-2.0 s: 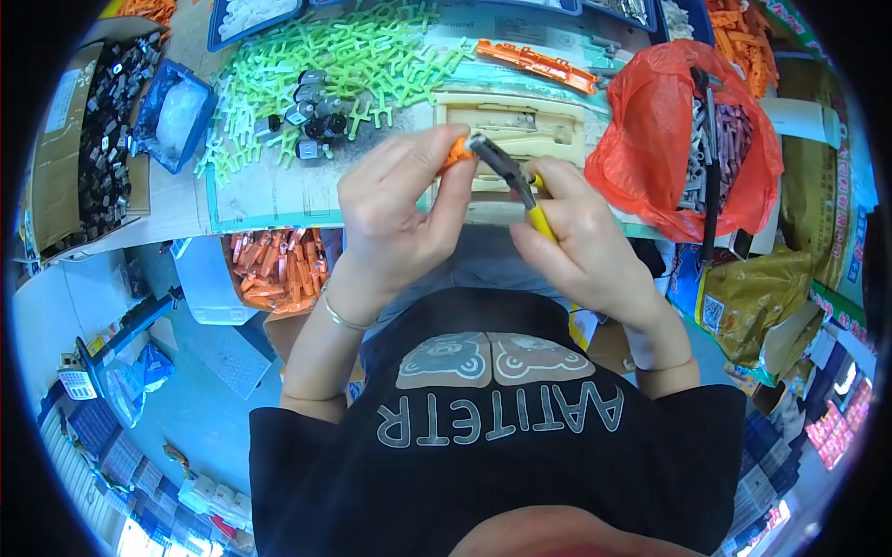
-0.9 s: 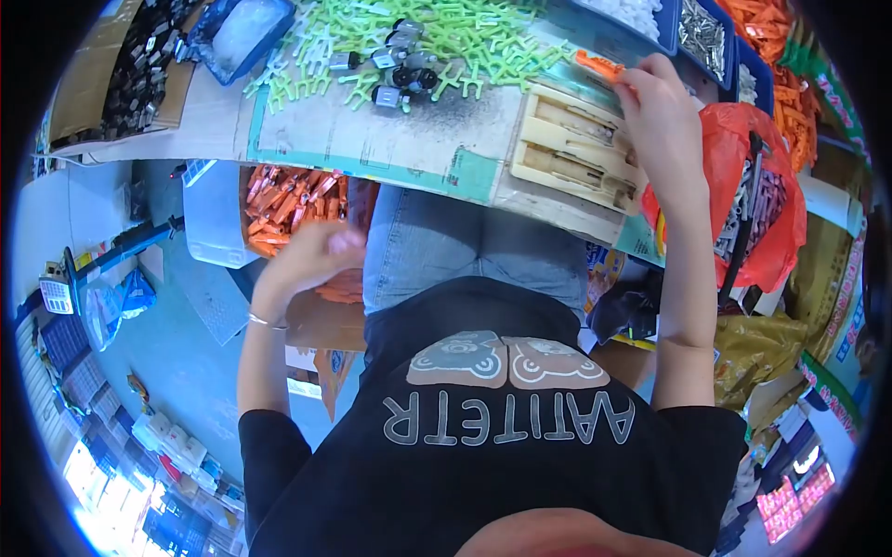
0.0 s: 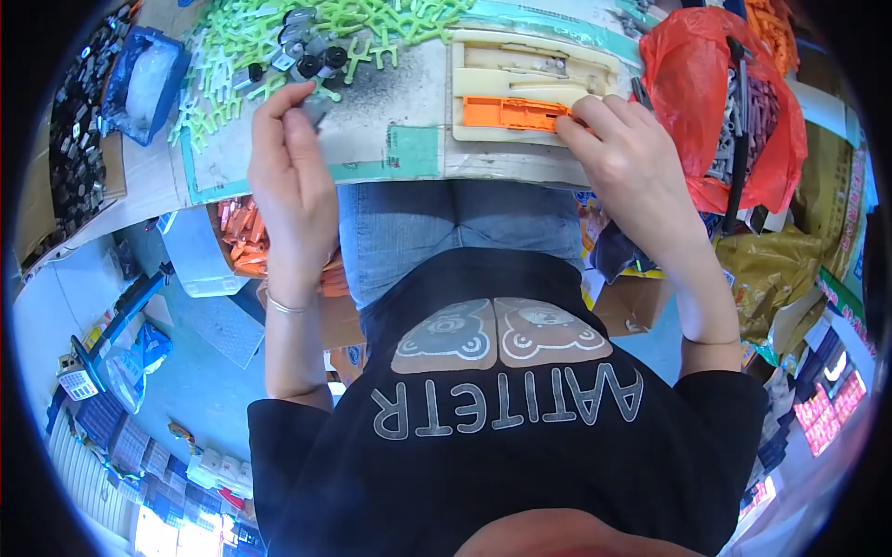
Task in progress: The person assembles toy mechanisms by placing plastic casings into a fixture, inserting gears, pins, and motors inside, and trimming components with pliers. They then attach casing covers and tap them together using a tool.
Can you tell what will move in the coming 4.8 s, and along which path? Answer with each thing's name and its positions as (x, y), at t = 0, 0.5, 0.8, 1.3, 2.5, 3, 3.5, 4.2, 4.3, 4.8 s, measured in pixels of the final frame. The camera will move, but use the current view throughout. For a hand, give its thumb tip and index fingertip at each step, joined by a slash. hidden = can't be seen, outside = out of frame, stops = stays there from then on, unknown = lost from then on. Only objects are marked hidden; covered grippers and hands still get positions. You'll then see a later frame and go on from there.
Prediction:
orange plastic casing: (519, 114) (537, 116) stops
small silver motor: (315, 109) (492, 112) stops
white plastic gear: hidden hidden hidden hidden outside (576, 68) (540, 111) (514, 112) stops
thin metal pin: hidden hidden hidden hidden outside (590, 52) (546, 102) (521, 109) hidden hidden
left hand: (308, 111)/(311, 91) (479, 103)/(470, 93) (472, 44)/(489, 30) outside outside (566, 49)/(572, 37) (527, 105)/(522, 92) (512, 135)/(513, 126) (515, 136)/(513, 121) outside
right hand: (588, 149)/(570, 128) (575, 142)/(580, 129) outside outside outside (602, 16)/(603, 13) (560, 110)/(572, 98) (572, 54)/(585, 41) outside outside

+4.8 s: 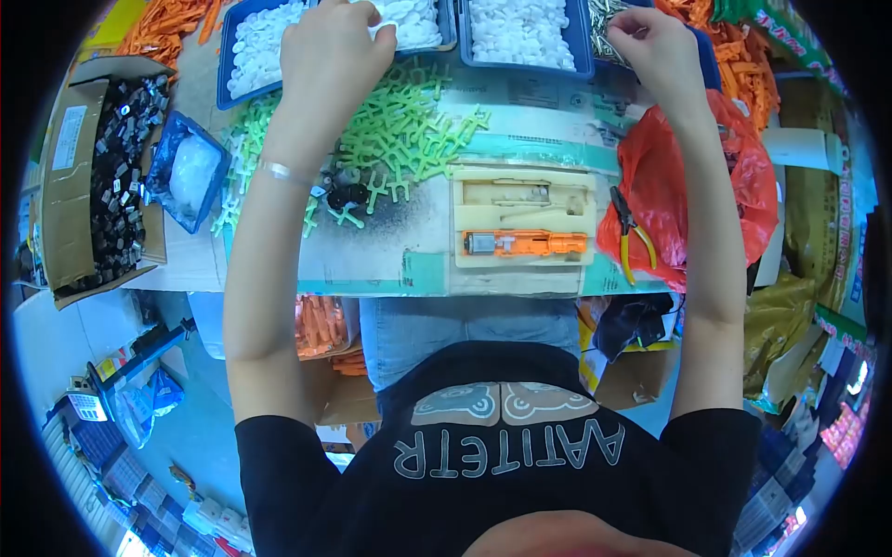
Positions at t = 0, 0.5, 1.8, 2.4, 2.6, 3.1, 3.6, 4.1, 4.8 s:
white plastic gear: hidden (455, 50) (519, 242) hidden hidden hidden hidden hidden hidden
white plastic gear: hidden hidden hidden hidden hidden hidden (447, 127) (489, 170) (530, 238)
thin metal pin: hidden hidden hidden hidden hidden hidden (503, 124) (503, 185) (536, 242)
left hand: (389, 21)/(375, 13) (428, 57)/(424, 55) (514, 289)/(520, 254) (483, 274)/(469, 270) (302, 110)/(291, 100) (283, 37)/(282, 44) (429, 131)/(433, 128) (473, 177)/(475, 176) (509, 255)/(505, 230)
right hand: (615, 37)/(619, 34) (558, 91)/(575, 84) (532, 257)/(531, 247) (618, 46)/(623, 42) (608, 31)/(614, 27) (605, 32)/(604, 26) (512, 105)/(549, 89) (513, 191)/(534, 208) (548, 249)/(551, 238)

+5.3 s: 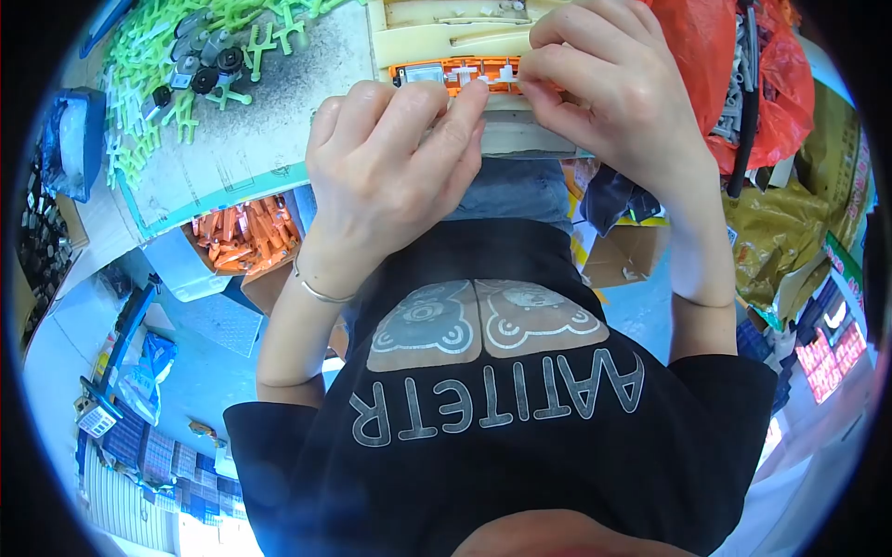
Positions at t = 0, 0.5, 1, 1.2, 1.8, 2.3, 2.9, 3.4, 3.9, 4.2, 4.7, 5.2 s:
white plastic gear: (507, 75) (490, 79) (499, 74) (500, 74) (499, 72) (484, 74) (497, 76) (497, 76) hidden hidden hidden hidden
thin metal pin: (517, 79) (515, 78) (513, 77) (512, 79) (511, 76) (500, 74) hidden hidden hidden hidden hidden hidden
gray plastic cylinder piece: hidden hidden hidden hidden hidden hidden hidden outside outside outside outside (174, 9)
left hand: (458, 126)/(481, 97) (457, 125)/(480, 92) (477, 136)/(499, 107) (471, 130)/(490, 92) (463, 126)/(493, 90) (478, 133)/(493, 92) (312, 15)/outside outside (110, 121)/(94, 108) unknown
right hand: (514, 67)/(526, 57) (512, 109)/(533, 83) (541, 107)/(545, 77) (499, 77)/(513, 57) (534, 79)/(524, 59) (508, 77)/(499, 57) outside outside outside outside outside (223, 49)/outside

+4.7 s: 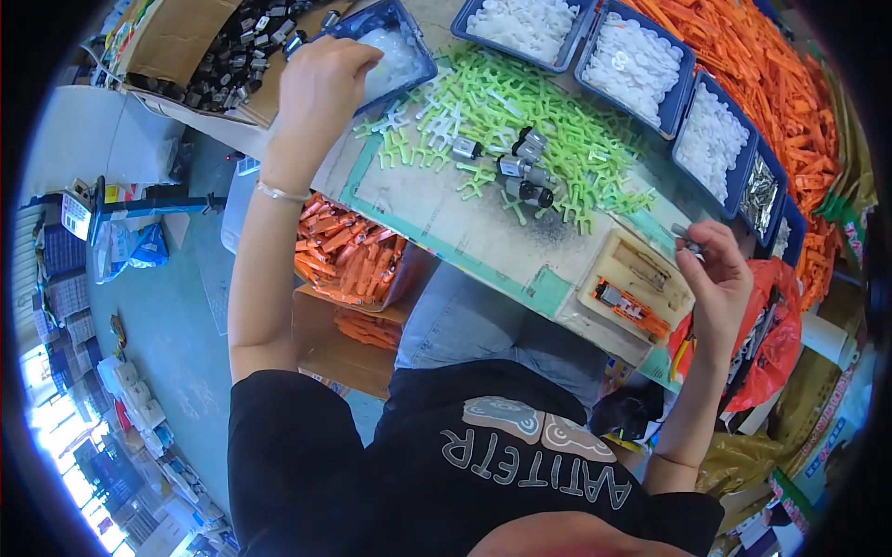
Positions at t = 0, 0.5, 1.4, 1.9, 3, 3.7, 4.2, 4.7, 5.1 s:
green forked plastic piece: (379, 61) (584, 204) (657, 319) (646, 313) stops
gray plastic cylinder piece: (687, 240) (656, 250) (670, 334) (663, 332) stops
bunch of orange casing covers: hidden hidden hidden hidden hidden hidden outside outside (586, 128)
left hand: (368, 61)/(372, 56) (555, 201)/(564, 178) (618, 327)/(637, 322) (618, 321)/(639, 312) outside outside outside outside (578, 156)/(585, 139)
right hand: (679, 259)/(689, 229) (647, 274)/(671, 233) (659, 353)/(678, 336) (647, 346)/(662, 328) (803, 501)/(833, 443) (809, 351)/(792, 286) (789, 313)/(772, 266) (730, 166)/(721, 140) (636, 169)/(644, 139)

